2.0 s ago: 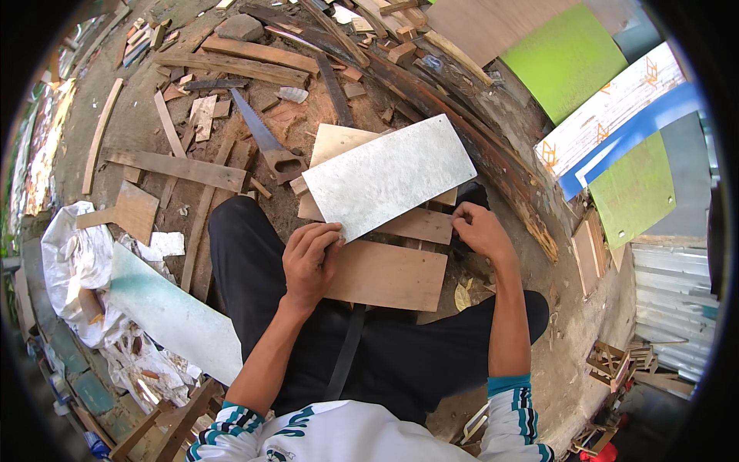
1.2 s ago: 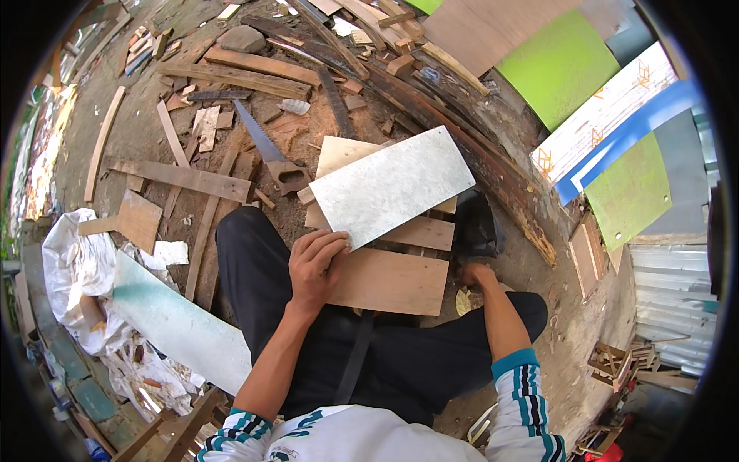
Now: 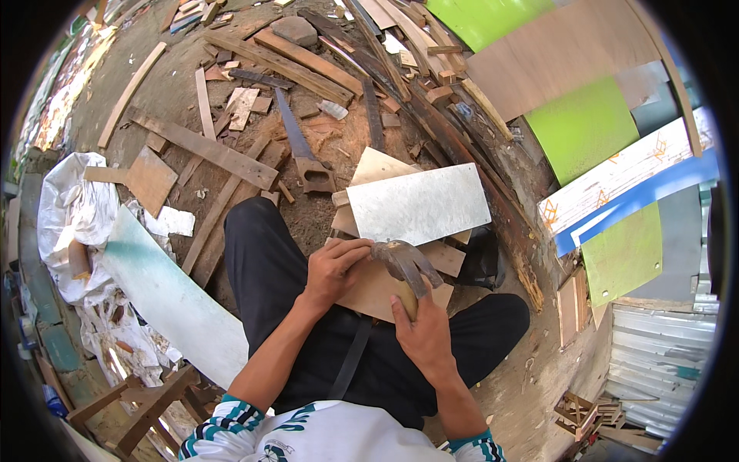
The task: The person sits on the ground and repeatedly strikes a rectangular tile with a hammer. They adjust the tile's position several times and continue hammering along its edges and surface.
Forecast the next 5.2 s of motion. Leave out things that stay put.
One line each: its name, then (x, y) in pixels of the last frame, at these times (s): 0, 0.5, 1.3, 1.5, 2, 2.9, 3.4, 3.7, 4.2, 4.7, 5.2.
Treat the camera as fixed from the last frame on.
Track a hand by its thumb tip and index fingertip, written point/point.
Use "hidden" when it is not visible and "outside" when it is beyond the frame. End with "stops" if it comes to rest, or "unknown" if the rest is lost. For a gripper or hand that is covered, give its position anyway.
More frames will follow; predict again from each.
silver rectangular sheet tile: (419, 206) (418, 206) (420, 207) (419, 208) (404, 207) (390, 199) stops
wooden-handled claw hammer: (406, 283) (409, 280) (404, 276) (430, 265) (460, 240) (418, 233) (397, 248) (389, 250) (389, 254) (393, 256) (405, 258)
left hand: (366, 258)/(368, 249) (367, 259)/(369, 250) (365, 259)/(369, 250) (367, 260)/(369, 248) (360, 269)/(358, 254) (358, 253)/(343, 257) (356, 251)/(342, 253) (354, 251)/(340, 254) (356, 252)/(340, 257) (356, 253)/(342, 258) (354, 247)/(342, 247)
right hand: (393, 300)/(412, 271) (393, 299)/(412, 273) (395, 295)/(413, 272) (413, 280)/(431, 266) (442, 232)/(448, 233) (397, 239)/(421, 220) (380, 256)/(397, 239) (370, 256)/(393, 236) (366, 255)/(378, 257) (369, 255)/(381, 258) (380, 263)/(392, 264)

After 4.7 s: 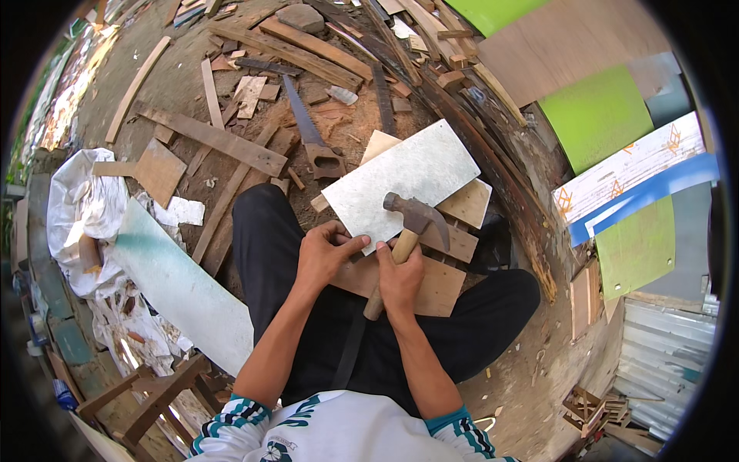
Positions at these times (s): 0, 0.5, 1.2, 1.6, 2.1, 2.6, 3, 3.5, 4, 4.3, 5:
wooden-handled claw hammer: (405, 243) (417, 245) (413, 281) (420, 291) (411, 282) (401, 274) (400, 279) (408, 264) (410, 267) (398, 272) (437, 264)
left hand: (367, 239)/(353, 245) (365, 233)/(353, 233) (368, 233)/(352, 238) (368, 232)/(351, 239) (368, 233)/(350, 240) (367, 231)/(351, 239) (365, 230)/(349, 241) (363, 226)/(349, 240) (361, 227)/(348, 238) (363, 225)/(349, 237) (372, 256)/(352, 216)
right hand: (380, 242)/(393, 245) (391, 250)/(403, 251) (392, 288)/(410, 264) (394, 293)/(404, 287) (397, 290)/(409, 266) (397, 290)/(405, 262) (398, 292)/(406, 270) (407, 284)/(416, 268) (398, 287)/(407, 263) (397, 290)/(404, 266) (421, 268)/(425, 266)

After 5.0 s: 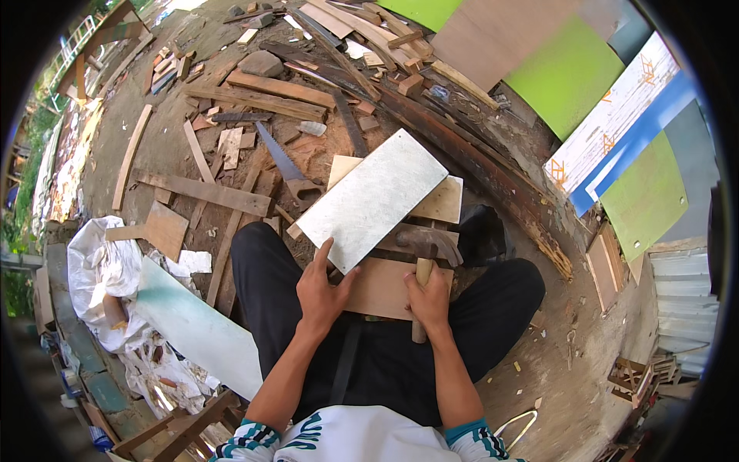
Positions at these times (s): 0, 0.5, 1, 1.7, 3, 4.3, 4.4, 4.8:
silver rectangular sheet tile: (372, 200) (371, 198) (367, 198) (400, 216) (374, 209) (375, 201) stops
wooden-handled claw hammer: (424, 267) (426, 266) (428, 265) (444, 264) (425, 247) (439, 237) (439, 240) (446, 249)
left hand: (356, 271)/(327, 238) (343, 266)/(317, 239) (301, 240)/(296, 211) (356, 275)/(346, 249) (353, 289)/(333, 246) unknown
right hand: (408, 275)/(413, 272) (405, 271)/(410, 271) (406, 269)/(411, 270) (416, 265)/(437, 243) (405, 254)/(418, 242) (435, 250)/(445, 232) (434, 252)/(444, 234) (483, 240)/(478, 238)

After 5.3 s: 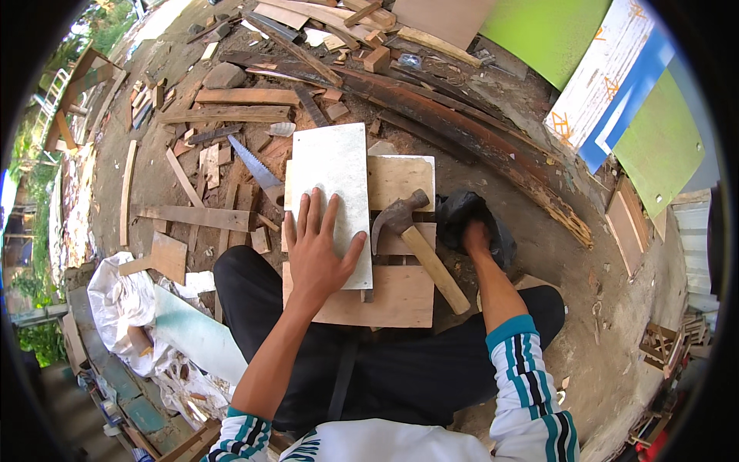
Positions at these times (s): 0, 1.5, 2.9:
left hand: (358, 235)/(334, 196) (350, 229)/(331, 204) (297, 281)/(303, 274)
right hand: (468, 229)/(467, 224) (490, 223)/(490, 218) (326, 302)/(336, 290)

